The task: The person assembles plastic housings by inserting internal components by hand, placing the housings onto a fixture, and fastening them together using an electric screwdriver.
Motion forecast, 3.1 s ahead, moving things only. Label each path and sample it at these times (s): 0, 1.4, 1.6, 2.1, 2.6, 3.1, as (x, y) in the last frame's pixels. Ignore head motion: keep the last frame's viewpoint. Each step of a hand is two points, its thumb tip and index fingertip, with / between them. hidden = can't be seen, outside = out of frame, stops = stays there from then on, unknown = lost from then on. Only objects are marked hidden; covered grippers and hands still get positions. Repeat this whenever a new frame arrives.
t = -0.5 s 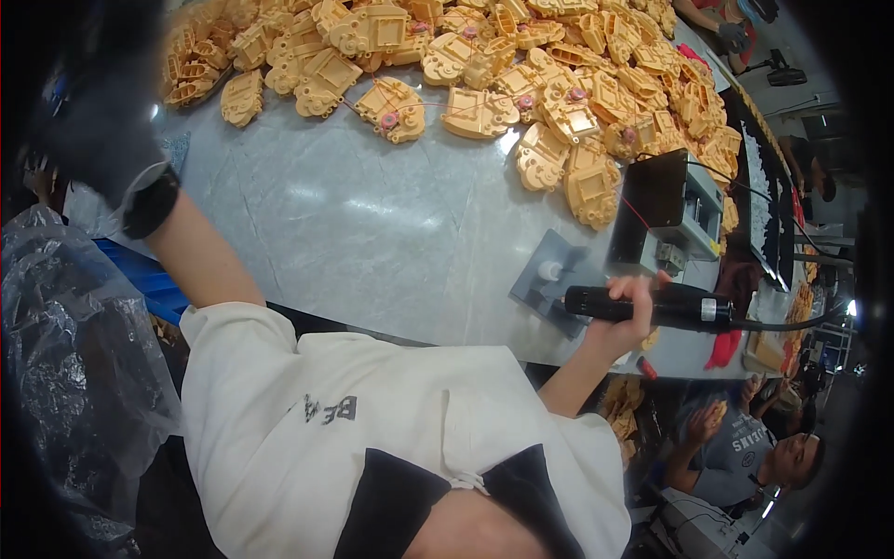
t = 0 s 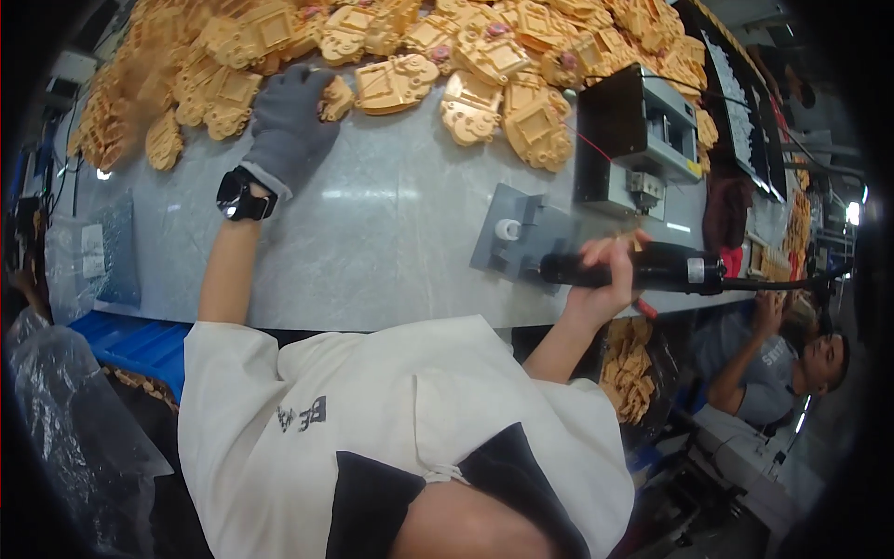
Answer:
black electric screwdriver: (633, 268) (626, 257) (630, 258) (628, 262) (625, 257) (621, 255)
tan housing part with pink gear: (321, 96) (344, 169) stops
left hand: (326, 117)/(329, 74) (412, 170)/(409, 125) (293, 121)/(273, 84) (453, 222)/(476, 159) (449, 217)/(466, 161) (448, 217)/(474, 167)
right hand: (618, 246)/(639, 229) (609, 232)/(631, 223) (617, 234)/(639, 228) (614, 235)/(637, 227) (607, 230)/(630, 222) (602, 228)/(624, 219)

